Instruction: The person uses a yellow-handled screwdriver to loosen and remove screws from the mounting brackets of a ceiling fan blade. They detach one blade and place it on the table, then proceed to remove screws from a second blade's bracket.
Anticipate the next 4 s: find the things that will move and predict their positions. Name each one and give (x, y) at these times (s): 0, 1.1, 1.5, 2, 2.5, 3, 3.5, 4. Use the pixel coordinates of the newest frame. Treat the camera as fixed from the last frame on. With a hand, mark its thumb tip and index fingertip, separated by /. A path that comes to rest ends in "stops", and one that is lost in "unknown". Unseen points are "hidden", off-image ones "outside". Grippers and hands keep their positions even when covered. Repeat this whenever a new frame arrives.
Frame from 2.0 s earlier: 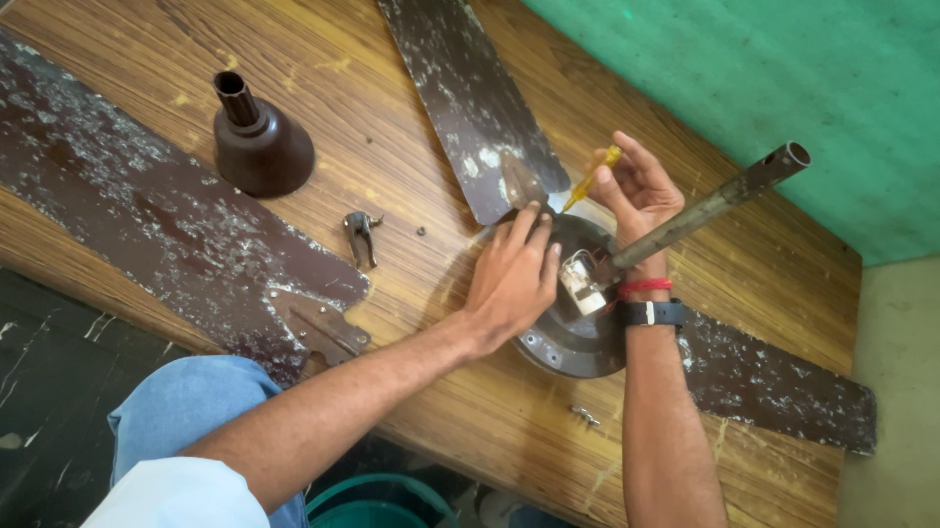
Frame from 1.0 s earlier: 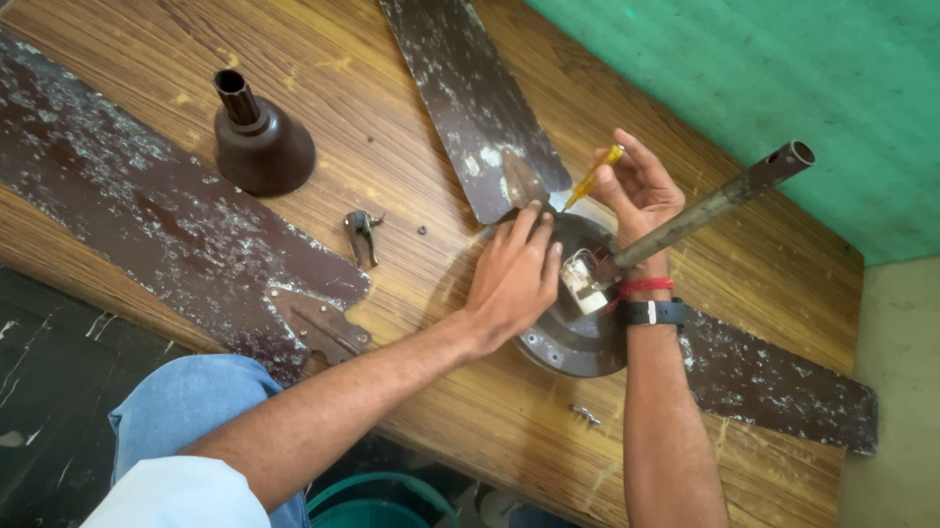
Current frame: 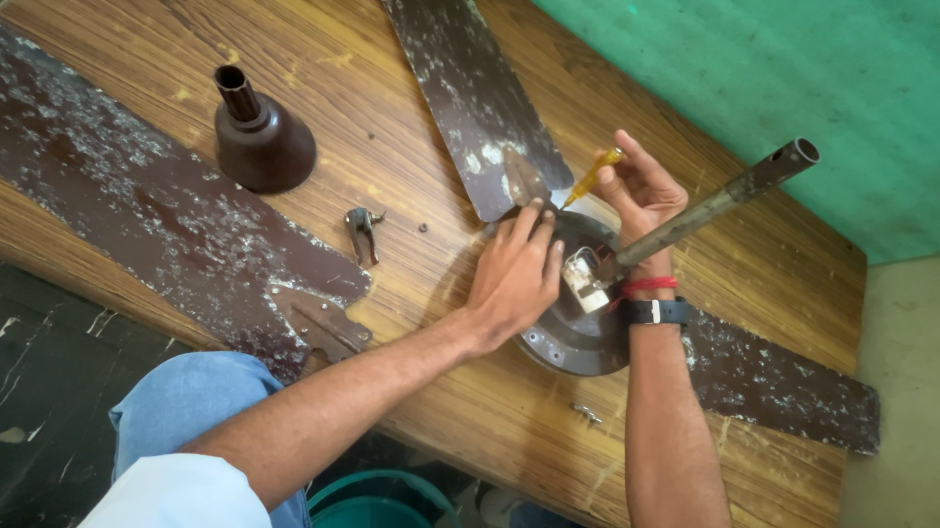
right hand: (604, 171)/(623, 136) (608, 170)/(631, 133) (607, 173)/(630, 137) (606, 171)/(626, 135) (589, 176)/(606, 143) (587, 179)/(601, 148) (591, 181)/(605, 145) (591, 180)/(607, 141)

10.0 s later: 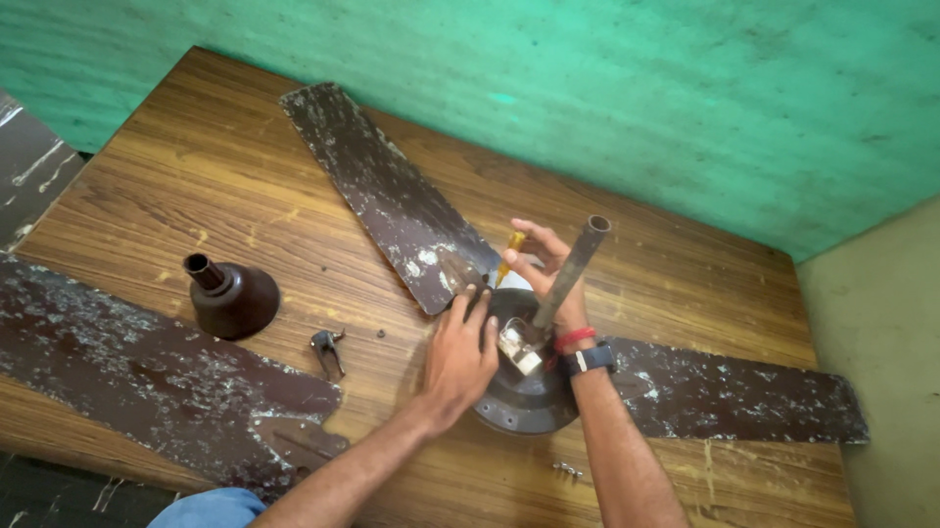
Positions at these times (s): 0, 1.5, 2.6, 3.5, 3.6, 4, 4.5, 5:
yellow-handled screwdriver: (508, 260) (507, 259) (507, 257) (507, 256) (507, 255) (508, 256) (512, 255) (526, 247)
right hand: (507, 257)/(516, 222) (511, 254)/(518, 217) (510, 253)/(519, 215) (512, 253)/(523, 212) (513, 251)/(522, 213) (515, 251)/(522, 214) (513, 251)/(524, 210) (534, 243)/(551, 200)

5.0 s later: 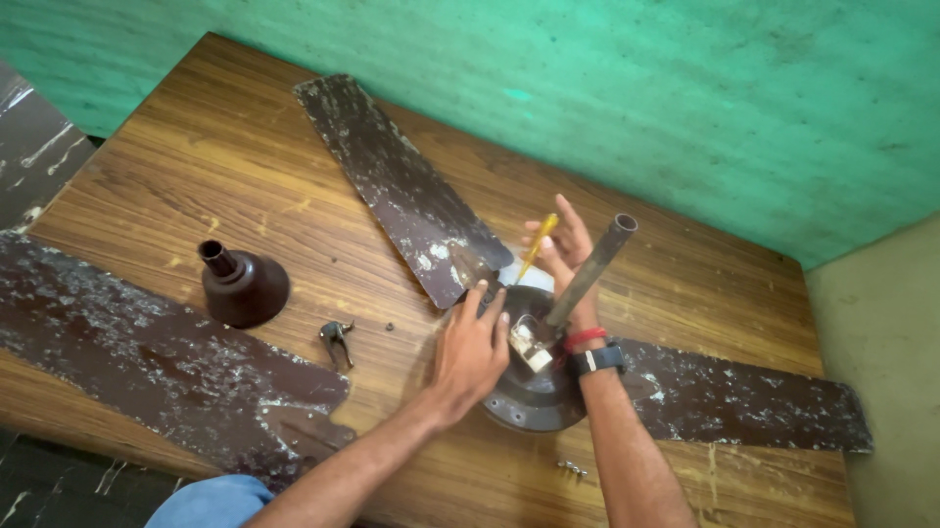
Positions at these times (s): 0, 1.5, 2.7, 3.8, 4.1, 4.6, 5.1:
yellow-handled screwdriver: (536, 246) (517, 264) (598, 278) (601, 283) (602, 278) (529, 260) (510, 271)
left hand: (504, 319)/(499, 294) (501, 317)/(495, 290) (500, 315)/(490, 286) (500, 314)/(486, 284) (499, 312)/(485, 282) (502, 317)/(477, 290) (504, 314)/(479, 288)
right hand: (544, 242)/(563, 199) (505, 283)/(496, 260) (568, 276)/(570, 277) (590, 287)/(586, 278) (606, 267)/(604, 264) (537, 251)/(536, 238) (516, 275)/(517, 251)

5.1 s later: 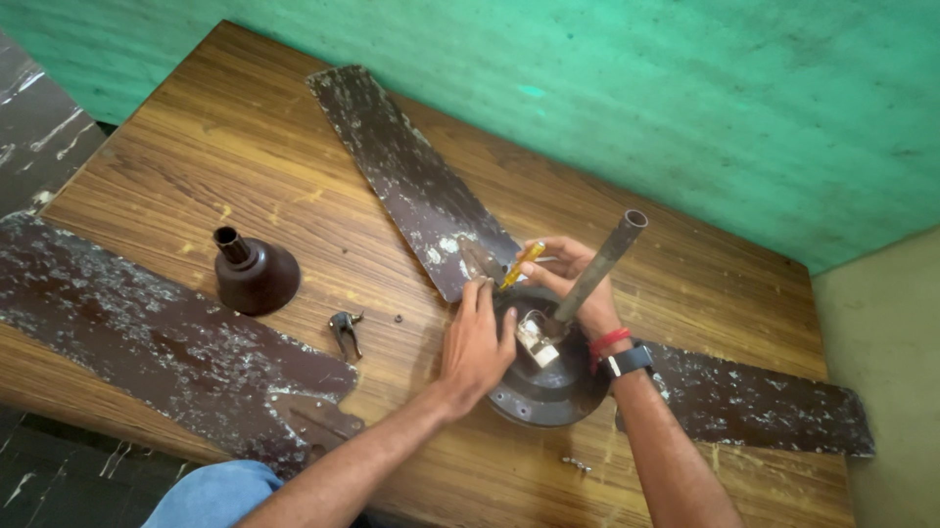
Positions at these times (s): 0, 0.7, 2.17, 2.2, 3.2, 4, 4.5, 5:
yellow-handled screwdriver: (520, 265) (520, 264) (514, 271) (514, 271) (525, 289) (504, 266) (514, 276) (506, 280)
left hand: (513, 308)/(488, 282) (511, 308)/(489, 284) (510, 307)/(489, 282) (510, 309)/(489, 285) (494, 291)/(497, 288) (492, 281)/(491, 272) (496, 297)/(489, 275) (491, 301)/(490, 276)
right hand: (526, 269)/(528, 246) (530, 267)/(529, 241) (525, 278)/(513, 254) (525, 278)/(513, 255) (653, 255)/(659, 238) (523, 263)/(521, 239) (545, 267)/(534, 261) (538, 269)/(521, 261)

